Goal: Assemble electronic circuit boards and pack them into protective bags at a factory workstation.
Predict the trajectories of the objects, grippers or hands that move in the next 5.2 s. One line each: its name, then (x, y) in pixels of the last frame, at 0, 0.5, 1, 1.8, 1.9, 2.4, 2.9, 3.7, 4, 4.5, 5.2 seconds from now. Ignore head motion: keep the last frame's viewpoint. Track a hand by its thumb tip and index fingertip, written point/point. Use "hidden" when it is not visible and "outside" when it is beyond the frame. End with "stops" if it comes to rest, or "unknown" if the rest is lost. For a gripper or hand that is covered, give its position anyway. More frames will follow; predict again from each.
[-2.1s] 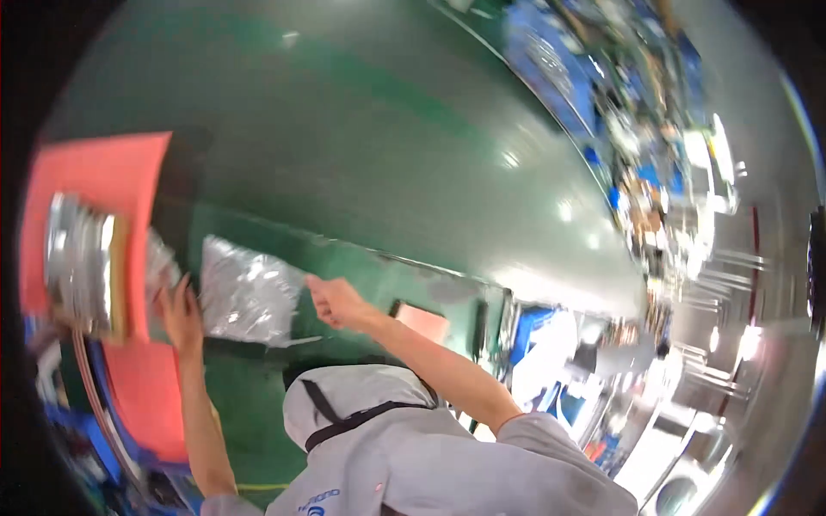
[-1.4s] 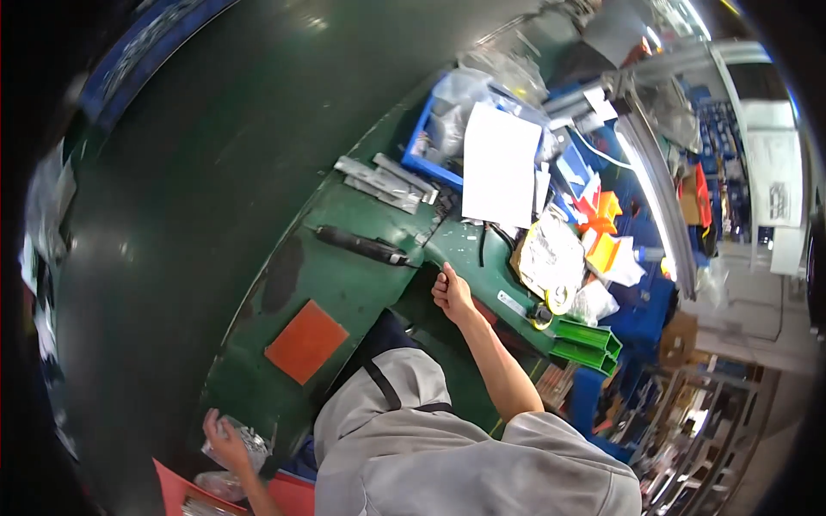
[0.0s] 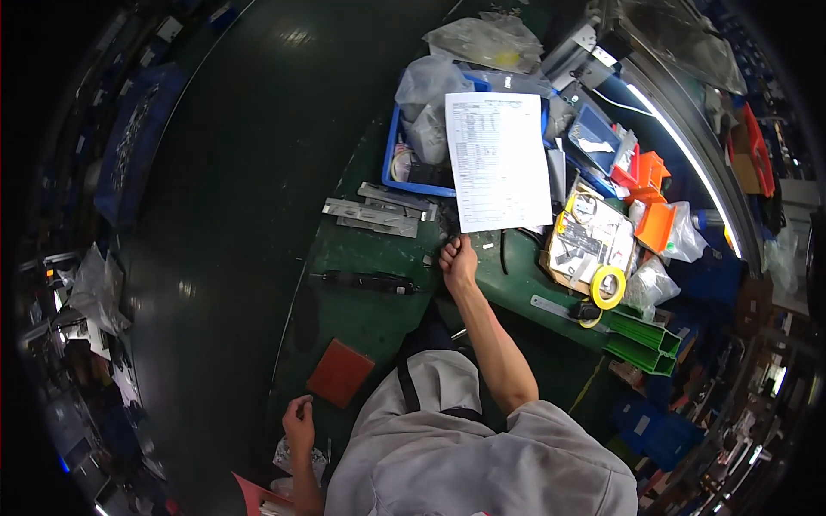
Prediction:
large clear bag with yellow contents: (480, 45) (480, 45) (480, 45) (480, 45) (480, 45) (480, 45) (468, 48) (468, 54) (475, 62) (472, 45) (477, 54)
handful of small metal screws: (454, 248) (426, 235) (411, 246) stops
left hand: (304, 405)/(305, 399) (310, 412)/(310, 406) (310, 406)/(311, 400) (286, 308)/(279, 311) (291, 309)/(286, 312) (285, 326)/(279, 326) (375, 226)/(363, 221) (392, 215)/(379, 211) (378, 220)/(378, 221) (394, 235)/(394, 238) (408, 249)/(400, 250)
right hand: (460, 229)/(453, 247) (431, 217)/(426, 243) (430, 226)/(413, 248) (401, 200)/(396, 213) (412, 204)/(406, 213) (430, 99)/(424, 113) (486, 60)/(496, 39) (482, 62)/(492, 63) (486, 32)/(494, 24) (460, 53)/(459, 42) (442, 112)/(430, 99)

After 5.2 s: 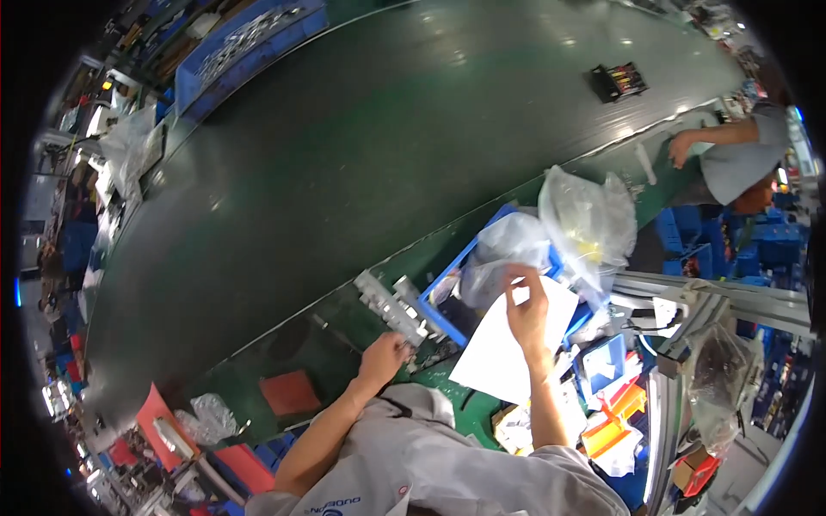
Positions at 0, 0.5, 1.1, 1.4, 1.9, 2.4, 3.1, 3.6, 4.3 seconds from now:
circuit board assembly with black end panels and red wires: (618, 81) (618, 81) (618, 81) (618, 81) (618, 81) (618, 81) (618, 81) (579, 77) (524, 100)
left hand: (404, 350)/(397, 345) (376, 340)/(373, 332) (469, 369)/(486, 360) (472, 388)/(489, 372) (415, 352)/(420, 349) (415, 305)/(414, 299) (409, 214)/(407, 188) (400, 228)/(397, 201) (384, 234)/(381, 207)
right hand: (506, 284)/(505, 270) (391, 353)/(387, 343) (351, 319)/(345, 311) (391, 267)/(380, 262) (492, 198)/(483, 193) (554, 121)/(546, 118) (540, 115)/(540, 116) (566, 108)/(576, 100) (481, 122)/(493, 115)

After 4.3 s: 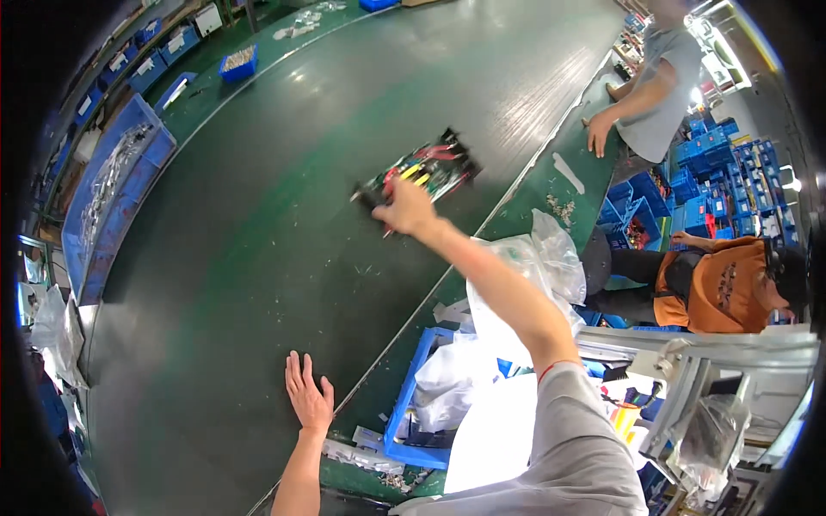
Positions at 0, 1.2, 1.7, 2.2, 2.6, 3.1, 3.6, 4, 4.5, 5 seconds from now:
circuit board assembly with black end panels and red wires: (418, 175) outside outside outside (308, 504) (308, 504) hidden hidden hidden hidden
left hand: (318, 379)/(302, 355) outside outside outside outside outside (271, 489)/(268, 480) (278, 437)/(279, 428) (369, 311)/(381, 304) (510, 223)/(517, 211)
right hand: (375, 212)/(387, 197) outside outside outside/(348, 512) (373, 494)/(370, 484) (429, 359)/(430, 344) (560, 211)/(568, 208) (564, 242)/(575, 237) (565, 203)/(578, 201) (552, 201)/(572, 195)

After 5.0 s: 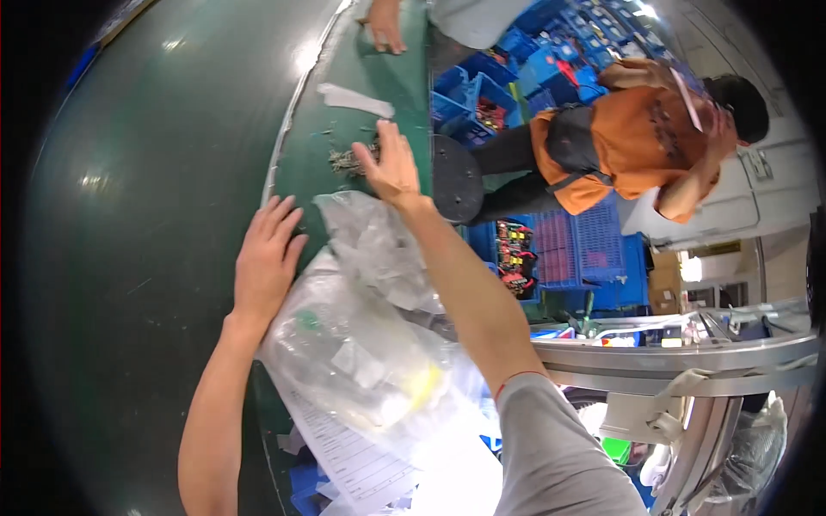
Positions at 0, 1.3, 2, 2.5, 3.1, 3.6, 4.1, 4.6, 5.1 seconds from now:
pile of small metal screws: (350, 160) (354, 153) (332, 151) (334, 168) (248, 258) (238, 317) (313, 314) (311, 319) (308, 324)
left hand: (294, 237)/(294, 211) (303, 188)/(298, 158) (293, 197)/(298, 172) (300, 205)/(299, 189) (233, 224)/(278, 212) (230, 268)/(262, 242) (307, 256)/(308, 303) (306, 263)/(307, 315) (302, 263)/(307, 312)
right hand: (351, 150)/(380, 122) (372, 123)/(373, 108) (317, 157)/(326, 138) (315, 155)/(333, 161) (220, 203)/(244, 238) (215, 300)/(236, 301) (375, 157)/(398, 138) (302, 170)/(318, 128) (305, 169)/(320, 166)

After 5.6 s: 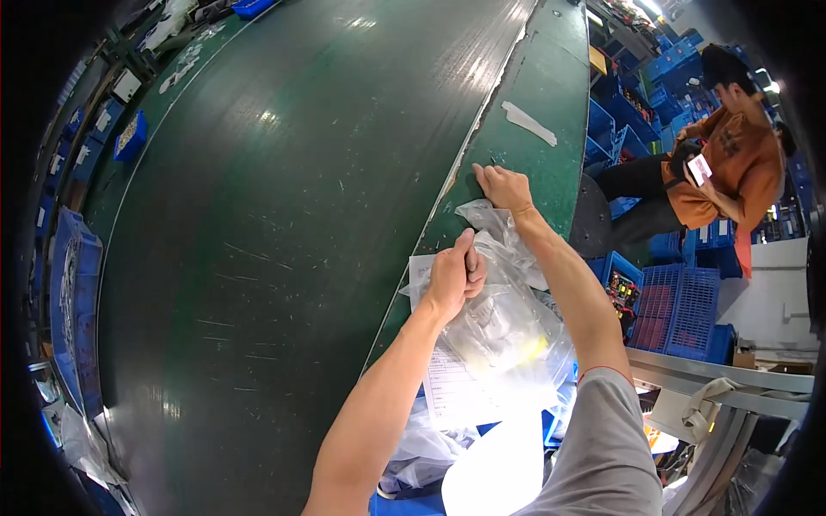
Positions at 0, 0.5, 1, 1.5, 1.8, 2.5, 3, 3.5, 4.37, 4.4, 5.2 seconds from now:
crumpled clear plastic bag: (505, 236) (505, 236) (505, 236) (505, 236) (505, 236) (505, 236) (560, 249) (519, 222) (508, 395) (499, 405) (519, 413)
creased printed paper sheet: (452, 381) (452, 381) (452, 381) (452, 381) (452, 381) (452, 381) (452, 381) (452, 381) (452, 381) (452, 381) (437, 285)
pile of small metal screws: (466, 270) (461, 272) (337, 498) outside (391, 512) outside stops
left hand: (466, 231)/(461, 268) (457, 243)/(469, 255) (357, 428)/(368, 427) (359, 515)/outside (375, 491)/(391, 498) (375, 515)/(372, 505) (372, 509)/(377, 504) (363, 508)/(368, 504) (350, 499)/(354, 495) (345, 497)/(350, 493) (461, 317)/(459, 288)
right hand: (471, 173)/(484, 181) (457, 213)/(464, 242) (302, 473)/(325, 476) outside outside outside (531, 249)/(552, 237) (530, 250)/(546, 235) (517, 375)/(529, 345) (524, 363)/(538, 333) (526, 231)/(542, 213)

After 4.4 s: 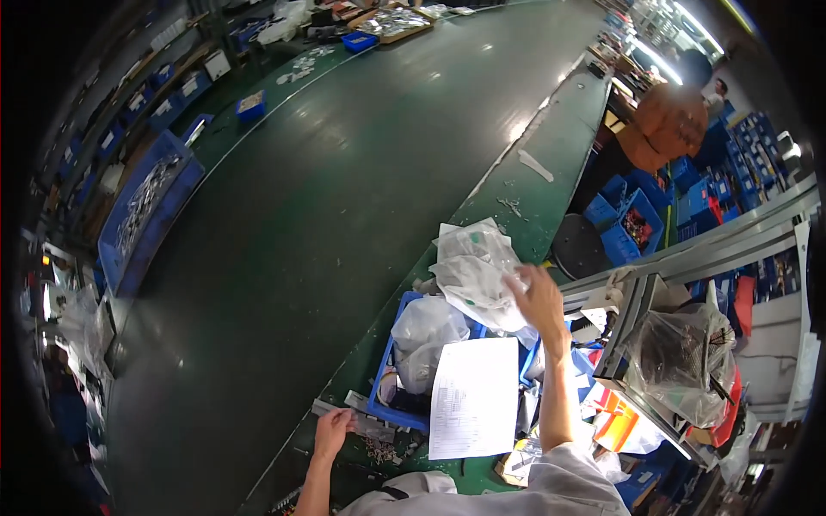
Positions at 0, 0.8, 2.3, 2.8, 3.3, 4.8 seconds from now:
large clear bag with yellow contents: (475, 268) (489, 259) (486, 276) (484, 273) (484, 275) (478, 276)
creased printed paper sheet: (450, 239) (459, 232) (443, 257) stops
small green circuit board: hidden hidden (513, 205) (503, 193) (541, 196) (501, 162)
left hand: (344, 413)/(349, 414) (470, 261)/(471, 245) (481, 276)/(480, 253) stops
right hand: (505, 283)/(516, 271) (524, 236)/(537, 225) (514, 236)/(522, 229) (507, 238)/(529, 222) (540, 210)/(546, 213) (491, 176)/(504, 169)

